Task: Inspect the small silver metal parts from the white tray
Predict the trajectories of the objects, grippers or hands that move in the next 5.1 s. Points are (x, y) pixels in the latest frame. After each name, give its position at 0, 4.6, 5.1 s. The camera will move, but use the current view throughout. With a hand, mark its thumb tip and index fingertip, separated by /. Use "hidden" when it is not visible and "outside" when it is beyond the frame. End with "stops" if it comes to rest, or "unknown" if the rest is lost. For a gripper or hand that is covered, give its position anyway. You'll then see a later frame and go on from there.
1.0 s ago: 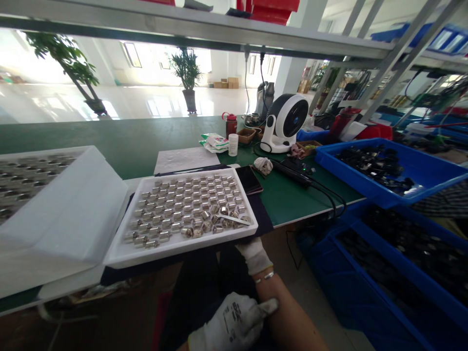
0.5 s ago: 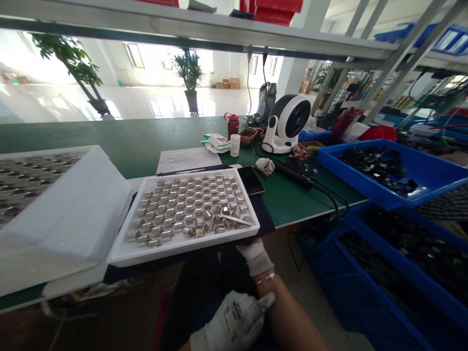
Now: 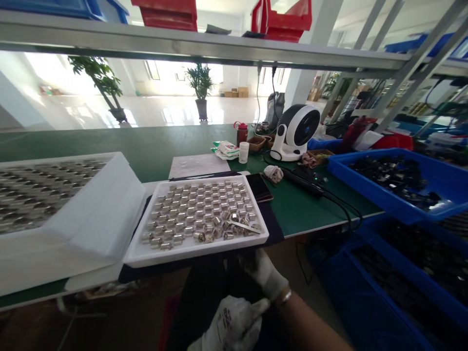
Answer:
small silver metal part: hidden (208, 282) (198, 292)
left hand: (256, 322)/(267, 301) (182, 250)/(217, 252) (171, 260)/(212, 270)
right hand: (239, 265)/(238, 258) (217, 295)/(200, 276) unknown

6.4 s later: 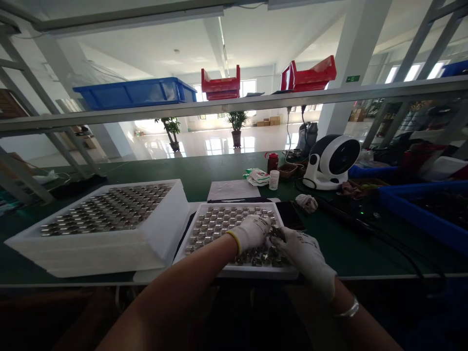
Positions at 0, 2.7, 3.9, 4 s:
small silver metal part: hidden hidden (273, 244) (264, 253)
left hand: (266, 237)/(270, 229) (245, 276)/(248, 269) (270, 237)/(273, 228) (261, 241)/(271, 244)
right hand: (273, 236)/(276, 239) (241, 317)/(236, 299) (283, 243)/(281, 243) (285, 244)/(278, 245)

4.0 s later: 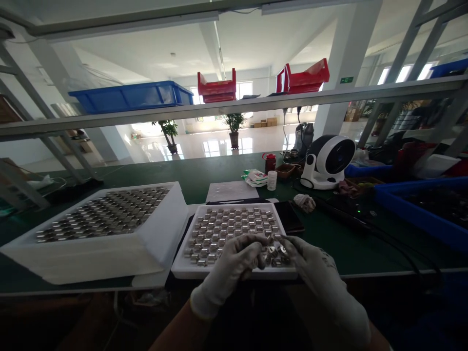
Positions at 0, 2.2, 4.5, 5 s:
small silver metal part: (263, 253) (241, 293) hidden hidden
small silver metal part: hidden hidden (246, 280) (241, 289)
left hand: (260, 241)/(270, 244) (230, 267)/(248, 266) (230, 267)/(234, 245) (231, 257)/(251, 264)
right hand: (283, 244)/(277, 245) (250, 310)/(241, 290) (248, 297)/(241, 272) (256, 297)/(243, 283)

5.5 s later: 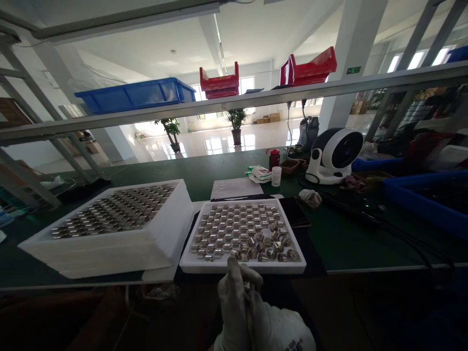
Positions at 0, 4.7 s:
left hand: (236, 260)/(257, 278) (267, 250)/(287, 249)
right hand: (255, 300)/(247, 293) (275, 290)/(264, 260)

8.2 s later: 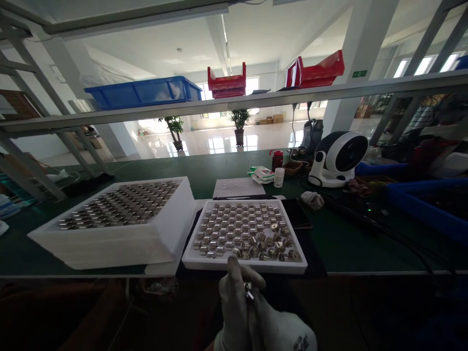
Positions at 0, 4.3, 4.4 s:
left hand: (235, 261)/(261, 285) (277, 214)/(281, 207) (282, 216)/(285, 209)
right hand: (255, 299)/(249, 311) (285, 223)/(285, 218) (283, 223)/(285, 221)

